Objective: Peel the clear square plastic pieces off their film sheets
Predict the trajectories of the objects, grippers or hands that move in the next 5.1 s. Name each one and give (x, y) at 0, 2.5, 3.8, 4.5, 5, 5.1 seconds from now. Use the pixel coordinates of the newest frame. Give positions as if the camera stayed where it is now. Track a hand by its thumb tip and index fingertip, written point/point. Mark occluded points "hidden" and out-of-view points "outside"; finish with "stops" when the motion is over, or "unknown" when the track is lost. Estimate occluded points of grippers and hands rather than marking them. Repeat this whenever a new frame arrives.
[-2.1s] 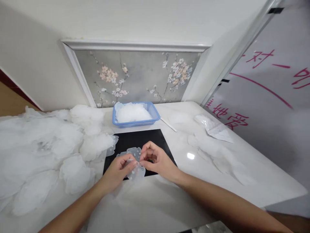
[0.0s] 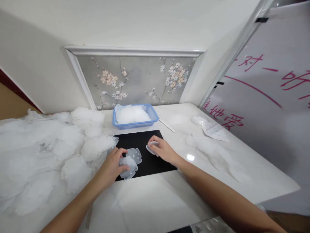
clear square plastic piece: (134, 155) (134, 155) (134, 155) (134, 155) (135, 148) (133, 151)

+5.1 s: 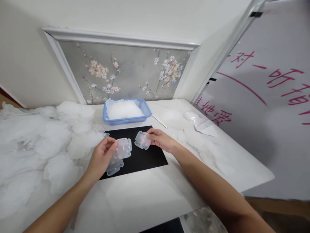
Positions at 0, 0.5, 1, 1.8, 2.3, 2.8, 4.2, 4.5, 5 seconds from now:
clear square plastic piece: (143, 140) (142, 140) (145, 146) hidden hidden hidden hidden hidden hidden
clear square plastic piece: (123, 148) (124, 148) (124, 149) (140, 151) hidden hidden hidden hidden hidden
clear square plastic piece: (114, 166) (114, 166) (114, 166) (114, 165) (119, 162) (118, 157) (118, 151) (120, 153) (135, 148)
bunch of clear plastic pieces: hidden hidden hidden hidden (142, 160) (152, 152) (151, 152) (138, 158) (154, 154)
left hand: (118, 143)/(116, 145) (113, 141)/(120, 141) (112, 142)/(120, 140) (115, 158)/(120, 146) (126, 151)/(123, 155) (119, 155)/(122, 145) (105, 139)/(116, 141) (107, 140)/(119, 141) (101, 147)/(102, 138)
right hand: (146, 135)/(149, 135) (146, 132)/(148, 137) (142, 142)/(147, 140) (138, 144)/(136, 139) (128, 157)/(128, 155) (139, 146)/(137, 145) (139, 141)/(147, 141) (130, 162)/(123, 155) (138, 142)/(137, 141)

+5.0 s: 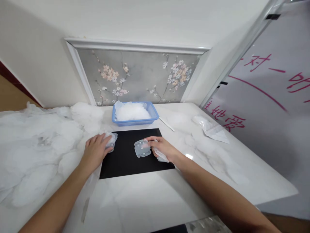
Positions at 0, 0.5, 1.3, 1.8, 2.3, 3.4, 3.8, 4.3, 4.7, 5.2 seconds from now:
clear square plastic piece: hidden (124, 156) (127, 156) (130, 160) (132, 161) (143, 149) hidden hidden hidden hidden
bunch of clear plastic pieces: (161, 155) (163, 153) (152, 165) (153, 160) (153, 160) (160, 156) (154, 154) (147, 161) (147, 164) (147, 164)
left hand: (110, 145)/(110, 137) (127, 155)/(132, 148) (127, 146)/(126, 148) (129, 150)/(127, 145) (127, 148)/(127, 146) (121, 144)/(119, 151) (118, 141)/(126, 143) (121, 144)/(128, 142) (127, 149)/(127, 150) (125, 148)/(121, 155)
right hand: (146, 143)/(144, 142) (148, 140)/(146, 139) (141, 158)/(132, 143) (139, 156)/(133, 153) (141, 154)/(136, 160) (146, 144)/(145, 142) (146, 140)/(152, 146) (139, 155)/(134, 144) (137, 156)/(133, 156) (139, 156)/(135, 160)

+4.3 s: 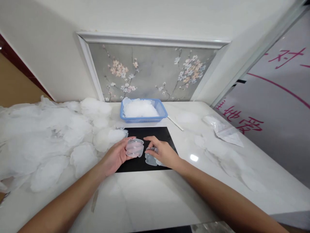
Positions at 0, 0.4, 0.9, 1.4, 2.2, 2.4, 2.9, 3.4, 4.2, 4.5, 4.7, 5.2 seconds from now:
clear square plastic piece: (135, 148) (137, 150) (136, 151) (138, 152) (147, 145) (149, 145) (149, 144) (149, 144) hidden hidden hidden hidden
clear square plastic piece: hidden hidden hidden hidden hidden hidden (119, 139) (131, 149) (135, 151) (139, 148) (142, 151) (150, 144)
bunch of clear plastic pieces: (154, 157) (155, 161) (155, 161) (158, 162) (166, 157) (169, 156) (168, 155) (168, 155) (153, 154) (157, 159) (160, 162) (171, 157)
left hand: (129, 139)/(136, 138) (136, 145)/(134, 146) (134, 143)/(129, 150) (132, 140)/(130, 150) (127, 147)/(131, 145) (122, 143)/(124, 136) (126, 141)/(124, 142) (129, 139)/(130, 141) (123, 135)/(135, 140) (128, 140)/(133, 139) (123, 145)/(125, 138) (125, 138)/(128, 137)
right hand: (146, 151)/(142, 141) (145, 153)/(140, 152) (146, 153)/(143, 156) (147, 153)/(145, 156) (154, 146)/(153, 148) (157, 145)/(155, 146) (157, 143)/(158, 139) (157, 143)/(155, 140) (145, 155)/(140, 144) (148, 149)/(145, 152) (150, 152)/(149, 155) (154, 141)/(154, 141)

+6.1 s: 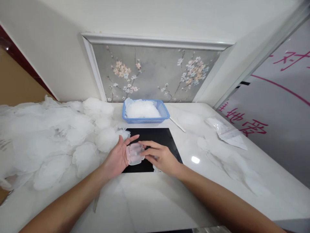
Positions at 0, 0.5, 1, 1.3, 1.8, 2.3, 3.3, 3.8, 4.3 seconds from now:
clear square plastic piece: (135, 153) (155, 147) (154, 147) hidden hidden hidden hidden hidden hidden
clear square plastic piece: hidden (116, 149) (136, 151) (139, 153) (138, 153) (153, 149) (155, 148) (153, 150) hidden
clear square plastic piece: hidden hidden hidden hidden hidden (127, 140) (137, 152) stops
bunch of clear plastic pieces: (158, 166) (179, 158) (177, 158) (172, 156) (154, 159) (176, 159) (178, 158) (174, 159) (158, 168)
left hand: (123, 134)/(138, 136) (118, 141)/(120, 136) (140, 157)/(139, 157) (126, 141)/(130, 141) (123, 144)/(122, 138) (129, 144)/(129, 147) (132, 160)/(139, 150) (132, 142)/(130, 148) (128, 137)/(135, 139)
right hand: (146, 154)/(141, 155) (160, 145)/(157, 142) (161, 146)/(156, 142) (158, 140)/(156, 142) (145, 164)/(140, 153) (161, 148)/(153, 144) (163, 146)/(157, 145) (157, 146)/(155, 144) (148, 162)/(143, 143)

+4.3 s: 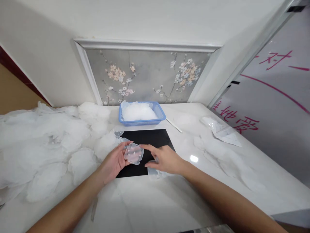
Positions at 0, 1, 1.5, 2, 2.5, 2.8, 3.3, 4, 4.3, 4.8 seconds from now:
clear square plastic piece: (134, 153) (149, 148) (150, 149) (149, 151) hidden hidden hidden hidden hidden hidden
clear square plastic piece: hidden (124, 145) (126, 149) (130, 151) (132, 152) (134, 153) (134, 153) (145, 158) (148, 152) (147, 155)
bunch of clear plastic pieces: (156, 170) (172, 162) (176, 160) (165, 162) (158, 164) (156, 165) (156, 165) (167, 166) (175, 160) (167, 163)
left hand: (125, 141)/(132, 143) (120, 148)/(122, 150) (121, 140)/(121, 145) (122, 142)/(128, 143) (122, 141)/(130, 144) (123, 141)/(132, 144) (123, 141)/(132, 144) (132, 156)/(131, 146) (130, 154)/(129, 151) (127, 144)/(124, 149)
right hand: (146, 165)/(141, 146) (159, 151)/(155, 152) (162, 150)/(159, 149) (149, 150)/(152, 146) (145, 160)/(141, 144) (143, 159)/(139, 149) (143, 160)/(140, 149) (150, 152)/(151, 156) (158, 149)/(152, 148) (153, 150)/(155, 152)

